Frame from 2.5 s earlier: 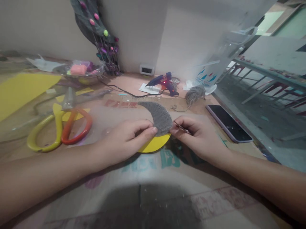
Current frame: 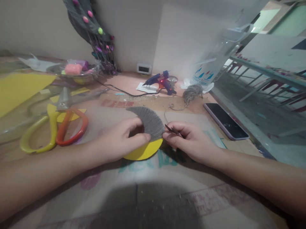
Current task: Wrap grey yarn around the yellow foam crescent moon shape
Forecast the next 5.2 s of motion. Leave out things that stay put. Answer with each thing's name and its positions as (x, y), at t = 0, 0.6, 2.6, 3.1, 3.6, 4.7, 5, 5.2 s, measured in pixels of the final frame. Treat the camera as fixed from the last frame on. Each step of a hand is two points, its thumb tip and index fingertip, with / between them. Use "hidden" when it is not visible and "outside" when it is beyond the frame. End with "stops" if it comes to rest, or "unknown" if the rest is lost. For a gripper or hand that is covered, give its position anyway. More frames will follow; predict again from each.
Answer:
yellow foam crescent partly wrapped in grey yarn: (154, 132) (154, 127) hidden (141, 105) (140, 103) (146, 113) stops
pink thread snips: (174, 132) (175, 131) (190, 104) (172, 135) stops
blue hot glue gun: (160, 80) (160, 80) (160, 80) (160, 80) hidden (153, 79) (162, 71) (175, 68)
grey yarn strand: (164, 134) (164, 134) (165, 117) stops
left hand: (150, 137)/(156, 136) (155, 131)/(150, 137) unknown
right hand: (160, 135)/(170, 143) (162, 135)/(165, 138) (182, 114)/(181, 123) (175, 95)/(174, 88) unknown

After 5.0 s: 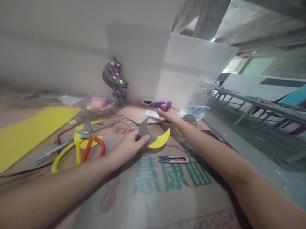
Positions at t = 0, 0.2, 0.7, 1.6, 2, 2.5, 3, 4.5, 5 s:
yellow foam crescent partly wrapped in grey yarn: (153, 140) (152, 139) (150, 135) stops
blue hot glue gun: (163, 106) (172, 106) (180, 134) (175, 142) (173, 145) (174, 143) (175, 147) (175, 141) (175, 143)
left hand: (151, 136)/(144, 143) (149, 134)/(144, 142) (146, 132)/(141, 139) (145, 132)/(142, 139) stops
right hand: (157, 110)/(158, 110) (166, 110)/(165, 110) (175, 137)/(173, 141) unknown

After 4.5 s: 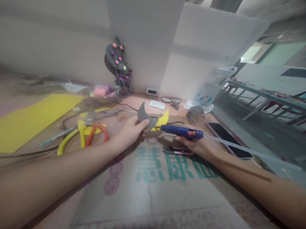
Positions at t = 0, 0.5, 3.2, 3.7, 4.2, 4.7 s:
blue hot glue gun: (183, 132) (182, 134) (185, 129) (186, 127) stops

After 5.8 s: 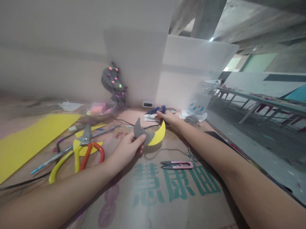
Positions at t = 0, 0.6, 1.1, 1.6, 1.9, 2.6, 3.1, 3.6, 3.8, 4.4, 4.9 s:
yellow foam crescent partly wrapped in grey yarn: (150, 138) (148, 135) (147, 134) (150, 134) (152, 134) (154, 140) (157, 143) (159, 147) (159, 147) (157, 153) (160, 158)
blue hot glue gun: (157, 111) (161, 114) (162, 118) stops
grey yarn strand: (167, 149) (167, 149) (162, 152) (156, 155) (162, 148) (161, 153) (169, 140) (168, 143) (167, 143) (167, 145) (166, 147)
left hand: (148, 135)/(143, 143) (147, 133)/(142, 140) (143, 130)/(143, 140) unknown
right hand: (156, 115)/(156, 114) (161, 118)/(164, 118) (154, 156)/(150, 149) (157, 152)/(157, 153) (167, 153)/(168, 149) (168, 157)/(170, 158) (175, 135)/(174, 135) (171, 140)/(166, 137) (171, 140)/(168, 140) (169, 142)/(170, 143) (168, 140)/(169, 142)

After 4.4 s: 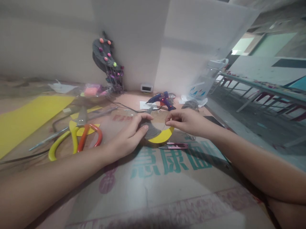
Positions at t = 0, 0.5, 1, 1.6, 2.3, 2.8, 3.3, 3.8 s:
yellow foam crescent partly wrapped in grey yarn: (154, 134) (157, 137) (149, 122) (152, 123) (155, 129) (156, 131) (152, 130) (155, 134)
grey yarn strand: (165, 127) (164, 129) (165, 122) (163, 129) (163, 125) (164, 121) (161, 122) (161, 128)
left hand: (146, 126)/(151, 120) (149, 129)/(154, 125) (140, 116)/(139, 102) (144, 116)/(140, 100) (152, 123)/(152, 119) (153, 123)/(153, 118) (149, 119)/(150, 120) (153, 125)/(153, 124)
right hand: (167, 123)/(167, 125) (166, 122)/(167, 123) (169, 112)/(168, 120) (161, 123)/(164, 129) (163, 123)/(163, 124) (167, 118)/(165, 119) (161, 129)/(158, 120) (160, 126)/(161, 127)

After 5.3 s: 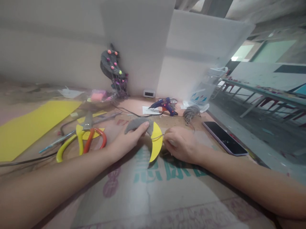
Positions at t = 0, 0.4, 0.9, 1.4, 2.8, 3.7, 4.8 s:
blue hot glue gun: (164, 105) (164, 105) (164, 105) (162, 104) (177, 132) (173, 137) (172, 137)
left hand: (149, 122)/(148, 131) (148, 123)/(150, 129) (146, 122)/(147, 125) (147, 122)/(147, 126) (145, 122)/(144, 130) (144, 124)/(144, 133) (144, 125)/(142, 134)
right hand: (165, 141)/(163, 143) (160, 139)/(159, 135) (174, 114)/(174, 113) (164, 109)/(166, 106) (171, 138)/(172, 138) (167, 144)/(172, 142) (167, 144)/(171, 140)

